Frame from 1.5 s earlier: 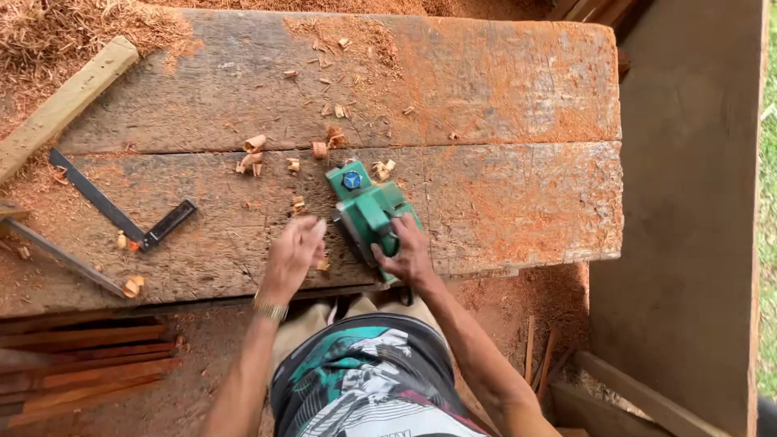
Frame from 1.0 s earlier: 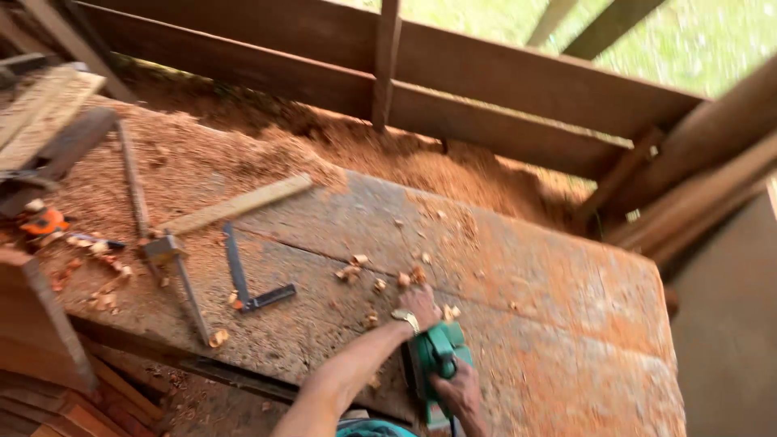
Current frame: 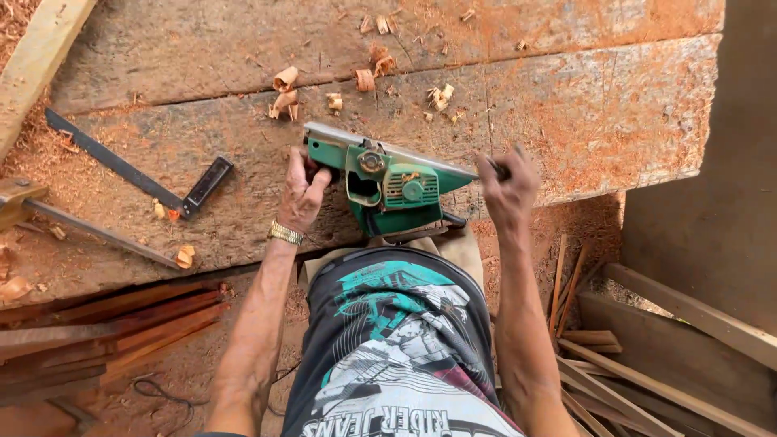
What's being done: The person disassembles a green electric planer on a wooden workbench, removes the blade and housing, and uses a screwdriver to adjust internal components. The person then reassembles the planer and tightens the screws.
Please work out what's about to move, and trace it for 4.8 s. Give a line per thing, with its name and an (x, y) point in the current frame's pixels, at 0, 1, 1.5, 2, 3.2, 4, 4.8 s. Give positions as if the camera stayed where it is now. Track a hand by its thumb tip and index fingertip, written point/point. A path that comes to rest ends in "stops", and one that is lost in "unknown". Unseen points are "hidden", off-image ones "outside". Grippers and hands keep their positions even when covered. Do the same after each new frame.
green electric planer: (386, 182) (399, 177) (399, 170) (399, 176) (392, 167) (391, 214) (387, 198)
small metal T-handle wrench: (500, 169) (453, 160) (445, 125) (495, 112) (489, 160) stops
left hand: (324, 169)/(313, 161) (428, 210)/(429, 199) (441, 211)/(419, 186) (279, 107)/(275, 110) (333, 129)/(319, 115) (318, 118)/(318, 152) (307, 119)/(309, 156)
right hand: (477, 158)/(490, 172) (427, 162)/(448, 163) (426, 124)/(441, 133) (482, 112)/(485, 126) (427, 184)/(442, 165) (429, 145)/(413, 163) (417, 151)/(418, 159)

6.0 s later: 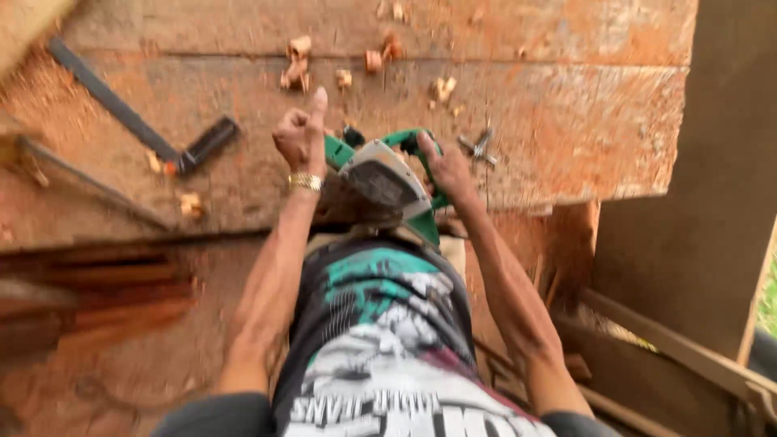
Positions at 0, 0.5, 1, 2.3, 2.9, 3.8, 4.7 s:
green electric planer: (386, 180) (375, 185) (364, 200) (373, 186) (362, 186) (366, 182) (371, 198)
left hand: (315, 114)/(313, 148) (299, 110)/(300, 125) (276, 137)/(282, 171) (302, 81)/(292, 104) (289, 86)/(287, 116) (276, 91)/(280, 122) (299, 104)/(291, 127)
right hand: (421, 150)/(425, 161) (394, 200)/(406, 178) (391, 248)/(386, 236) (416, 196)/(422, 192) (402, 189)/(402, 177) (406, 172)/(409, 169) (497, 177)/(489, 187)

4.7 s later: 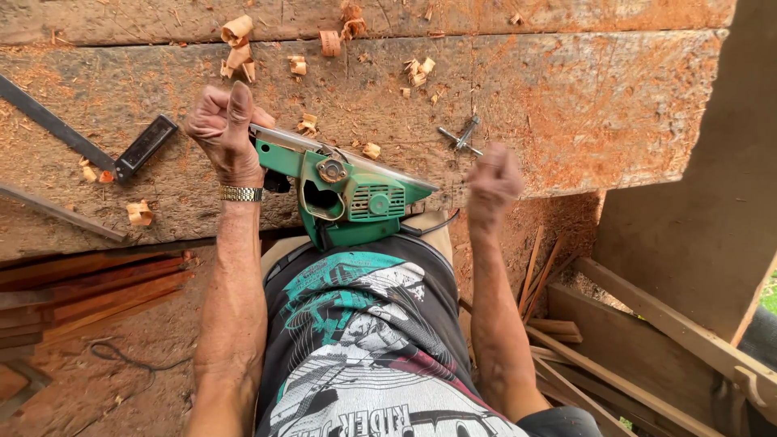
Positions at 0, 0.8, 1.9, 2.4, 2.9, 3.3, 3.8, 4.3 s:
green electric planer: (340, 188) (320, 191) (358, 146) (339, 168) (344, 149) (348, 157) (348, 150) (355, 143)
left hand: (242, 85)/(240, 111) (192, 93)/(207, 119) (377, 195)/(370, 157) (360, 203)/(356, 187) (353, 215)/(364, 176) (343, 210)/(348, 194) (347, 199)/(347, 179) (361, 207)/(359, 177)
right hand: (488, 152)/(479, 163) (358, 221)/(379, 169) (397, 176)/(382, 187) (422, 196)/(432, 184) (407, 203)/(365, 199) (360, 185)/(362, 180) (370, 168)/(384, 154) (378, 169)/(389, 168)

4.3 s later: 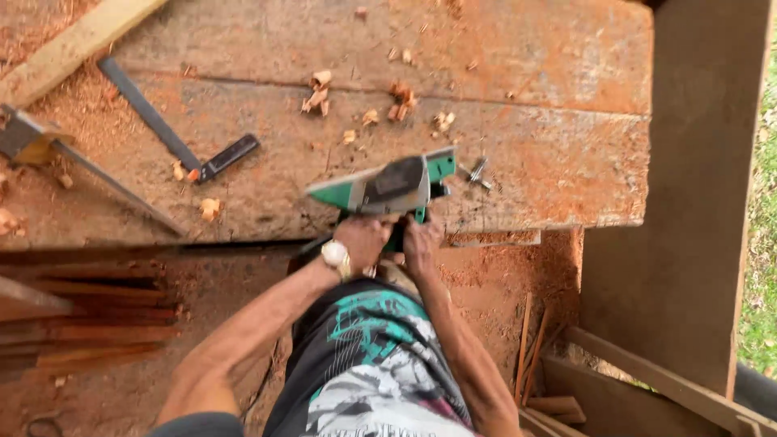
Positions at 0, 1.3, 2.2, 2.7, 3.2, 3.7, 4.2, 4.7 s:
green electric planer: (388, 192) (380, 197) (355, 180) (358, 230) (394, 330) (382, 226) (370, 212) (385, 239)
left hand: (392, 245)/(390, 220) (378, 242)/(381, 231) (342, 211)/(341, 203) (344, 302)/(339, 296) (330, 313)/(334, 311) (369, 254)/(366, 253) (379, 273)/(384, 267) (376, 260)/(360, 212)
right hand: (405, 216)/(412, 216) (404, 211)/(412, 203) (415, 268)/(415, 268) (410, 322)/(377, 273) (465, 399)/(426, 331) (426, 291)/(408, 249) (427, 259)/(424, 216) (430, 258)/(419, 214)

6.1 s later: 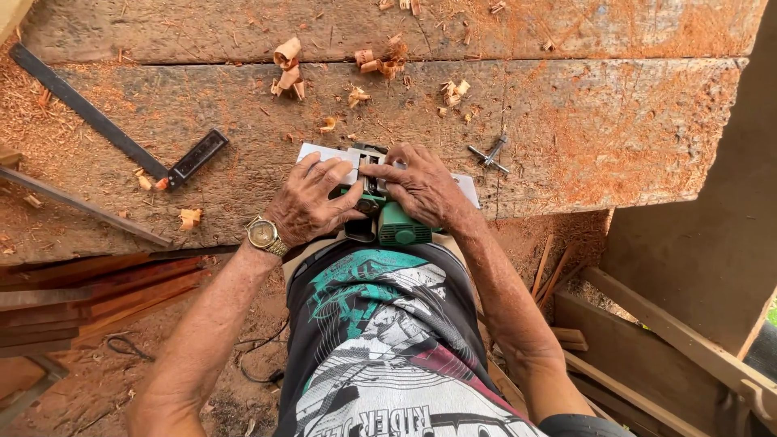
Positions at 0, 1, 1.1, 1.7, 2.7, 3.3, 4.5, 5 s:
green electric planer: (386, 194) (381, 193) (380, 192) (396, 201) (399, 218) (405, 214) stops
small metal T-handle wrench: (490, 157) (480, 151) (479, 153) (507, 144) (423, 137) (405, 144) (380, 135) (374, 143)
left hand: (360, 220)/(361, 185) (356, 218)/(357, 179) (356, 220)/(367, 180) (367, 223)/(366, 191) (373, 242)/(374, 208) (378, 232)/(377, 200) stops
right hand: (390, 189)/(364, 169) (470, 152)/(489, 146) (473, 166)/(491, 153) (497, 148)/(500, 140) (404, 140)/(411, 140) (394, 142)/(401, 145) (383, 144)/(388, 142) (383, 160)/(389, 155)

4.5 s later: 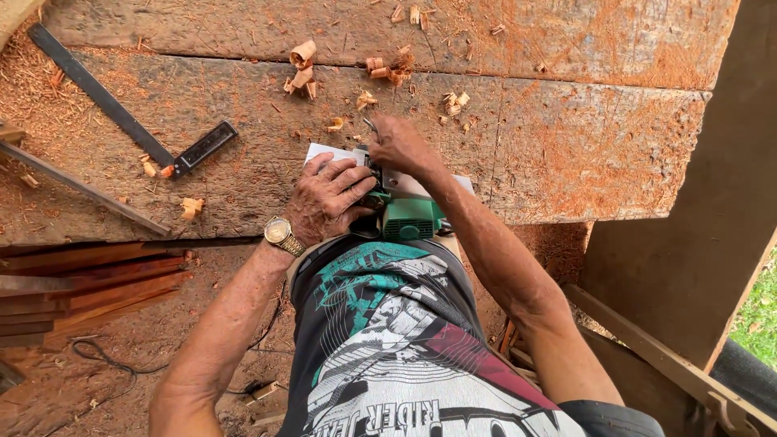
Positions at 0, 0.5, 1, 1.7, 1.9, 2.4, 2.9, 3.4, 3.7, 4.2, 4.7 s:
green electric planer: (395, 197) (395, 199) (399, 203) (401, 212) (399, 205) (393, 200) (384, 197) (380, 194) (381, 191) (398, 197) (409, 208)
small metal T-handle wrench: (371, 127) (365, 134) (363, 137) (380, 151) (381, 153) (376, 138) (376, 139) (381, 137) (381, 130) hidden hidden
left hand: (367, 215)/(374, 182) (368, 215)/(373, 184) (381, 216)/(374, 180) (403, 163)/(381, 124) (401, 173)/(374, 141) (373, 209)/(366, 186) (369, 205)/(364, 184) (365, 203)/(362, 181) (367, 200)/(362, 178) (396, 172)/(382, 105) (408, 186)/(388, 136)
right hand: (374, 136)/(378, 134) (373, 151)/(379, 146) (371, 153)/(379, 149) (372, 158)/(375, 141) (374, 139)/(398, 146) (366, 154)/(378, 147) (364, 153)/(378, 149) (369, 153)/(384, 160) (385, 173)/(388, 170) (367, 157)/(374, 150) (380, 180)/(383, 166)

